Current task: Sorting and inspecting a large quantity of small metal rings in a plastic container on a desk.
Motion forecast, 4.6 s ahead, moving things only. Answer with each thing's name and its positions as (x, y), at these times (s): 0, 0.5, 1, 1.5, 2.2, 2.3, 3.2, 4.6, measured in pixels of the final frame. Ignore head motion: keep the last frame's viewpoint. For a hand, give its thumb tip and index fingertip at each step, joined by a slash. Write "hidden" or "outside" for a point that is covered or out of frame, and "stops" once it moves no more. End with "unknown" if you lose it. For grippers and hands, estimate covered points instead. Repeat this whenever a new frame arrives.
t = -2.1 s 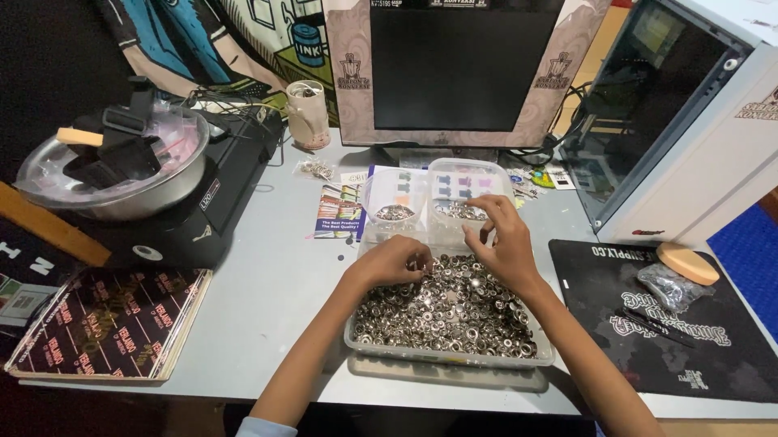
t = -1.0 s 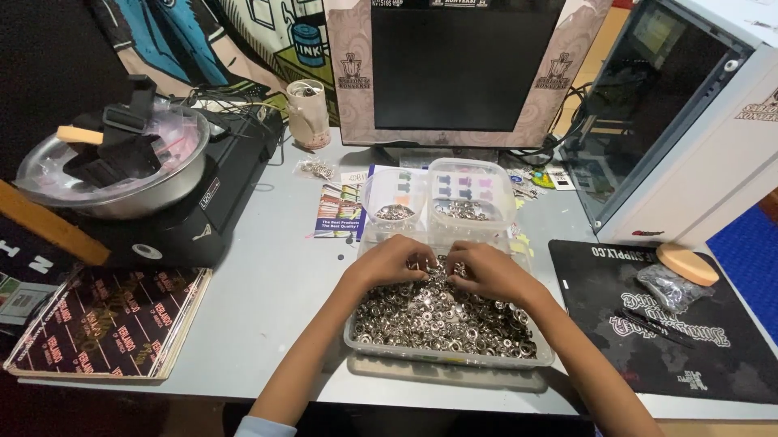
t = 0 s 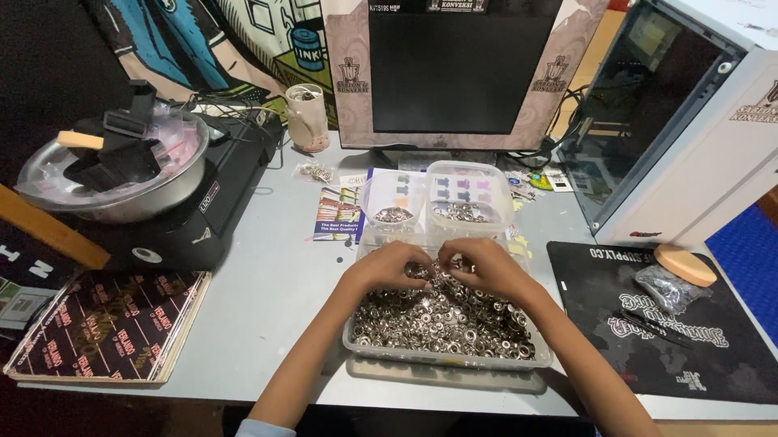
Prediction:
small metal ring: (439, 263) (465, 215) hidden hidden hidden hidden hidden hidden
small metal ring: hidden hidden hidden (436, 262) (463, 209) hidden hidden hidden
left hand: (428, 290)/(433, 277) (431, 289)/(435, 284) (429, 288)/(434, 283) (430, 273)/(435, 266) (430, 284)/(433, 281) (430, 284)/(434, 282) (428, 266)/(432, 260) (423, 290)/(394, 261)
right hand: (450, 270)/(435, 256) (470, 230)/(465, 216) (448, 283)/(437, 266) (450, 269)/(438, 263) (474, 228)/(461, 209) (472, 233)/(461, 210) (446, 262)/(436, 254) (470, 273)/(456, 259)

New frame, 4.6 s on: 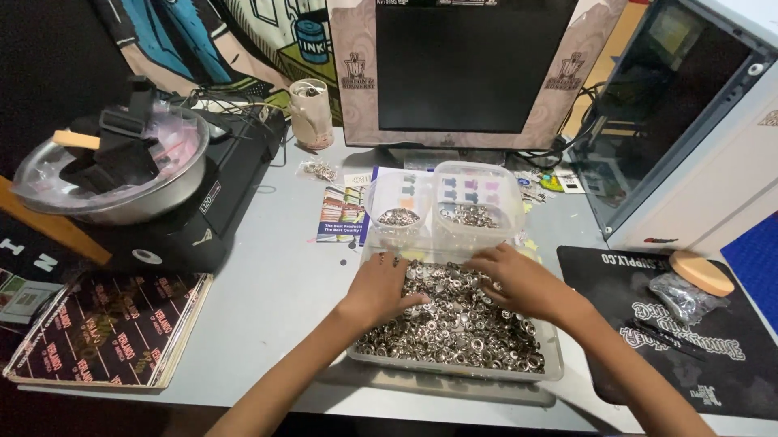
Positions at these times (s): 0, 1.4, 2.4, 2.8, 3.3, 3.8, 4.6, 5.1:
handful of metal rings: hidden (441, 299) (434, 269) hidden hidden hidden hidden hidden
small metal ring: hidden hidden hidden (448, 273) (440, 271) (471, 236) hidden hidden
left hand: (430, 300)/(400, 268) (431, 330)/(426, 288) (440, 283)/(441, 263) (444, 285)/(443, 271) (437, 273)/(439, 266) (441, 299)/(443, 279) (442, 320)/(433, 275) (419, 311)/(425, 295)
right hand: (479, 283)/(464, 268) (447, 309)/(439, 288) (463, 266)/(437, 246) (456, 269)/(438, 241) (442, 278)/(433, 264) (477, 244)/(467, 238) (440, 305)/(436, 282) (476, 299)/(464, 287)

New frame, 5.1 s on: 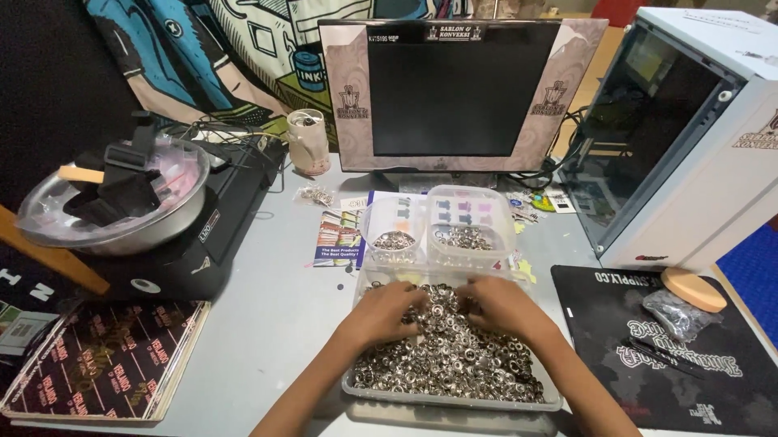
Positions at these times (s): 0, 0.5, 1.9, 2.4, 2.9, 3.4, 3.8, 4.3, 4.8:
small metal ring: hidden hidden (438, 300) (389, 242) hidden hidden hidden hidden hidden
left hand: (415, 331)/(420, 314) (430, 342)/(436, 319) (428, 308)/(434, 300) (384, 251)/(395, 244) (409, 270)/(419, 265) (411, 292)/(415, 283) (416, 303)/(420, 293) (430, 294)/(439, 273) (445, 286)/(442, 279)
right hand: (471, 317)/(459, 306) (462, 297)/(451, 291) (448, 308)/(436, 295) (443, 328)/(432, 313) (431, 352)/(417, 321) (424, 390)/(415, 376) (469, 317)/(480, 330) (434, 291)/(429, 275) (436, 289)/(442, 282)

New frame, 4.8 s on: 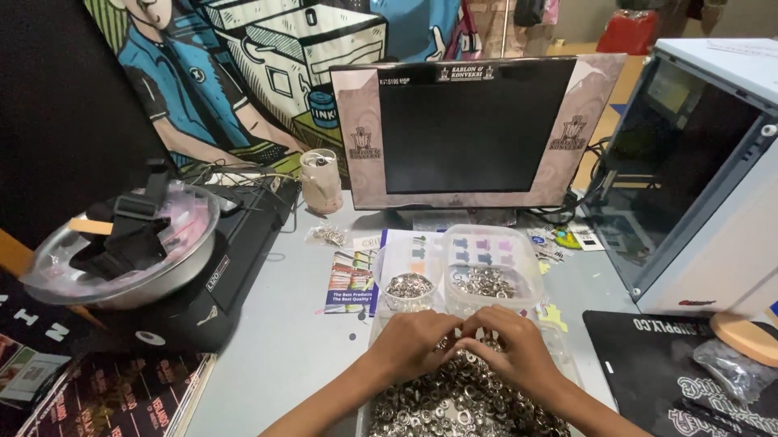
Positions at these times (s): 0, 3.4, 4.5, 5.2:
left hand: (466, 343)/(462, 335) outside (464, 371)/(466, 341) (454, 358)/(461, 342)
right hand: (456, 347)/(462, 339) (471, 424)/(468, 390) (467, 342)/(442, 324) (458, 356)/(445, 334)

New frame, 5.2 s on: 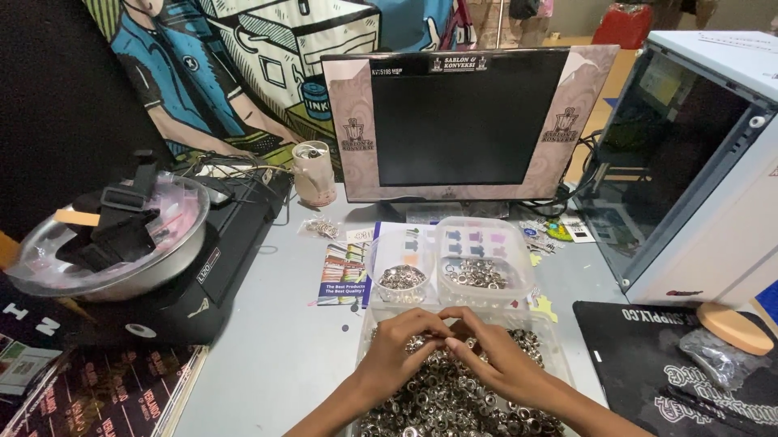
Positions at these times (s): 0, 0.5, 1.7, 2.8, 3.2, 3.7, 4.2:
small metal ring: (446, 339) (410, 292) hidden hidden hidden hidden hidden
left hand: (443, 346)/(450, 330) (410, 307)/(418, 282) (436, 340)/(446, 336) (445, 349)/(450, 333) (439, 344)/(448, 328) (447, 342)/(439, 322) (446, 342)/(436, 321)
right hand: (447, 343)/(434, 322) (437, 374)/(428, 359) (441, 404)/(452, 401) (452, 339)/(434, 340) (451, 337)/(436, 330) (449, 342)/(440, 330) (451, 342)/(443, 333)

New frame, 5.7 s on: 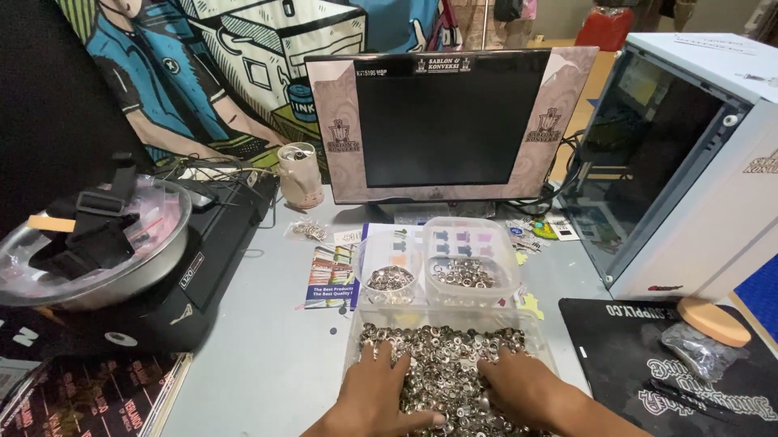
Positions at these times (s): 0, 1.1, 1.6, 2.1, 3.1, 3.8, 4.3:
handful of metal rings: hidden (449, 355) (433, 335) hidden hidden hidden hidden
left hand: (446, 419)/(405, 355) (434, 383)/(434, 343) (422, 333)/(431, 322) (430, 337)/(433, 324) (427, 334)/(433, 325) (440, 342)/(438, 325) (430, 327)/(428, 322)
right hand: (486, 386)/(490, 381) (451, 368)/(439, 334) (442, 325)/(436, 325) (439, 368)/(445, 356) (441, 358)/(444, 353) (440, 338)/(438, 334) (447, 331)/(440, 329)

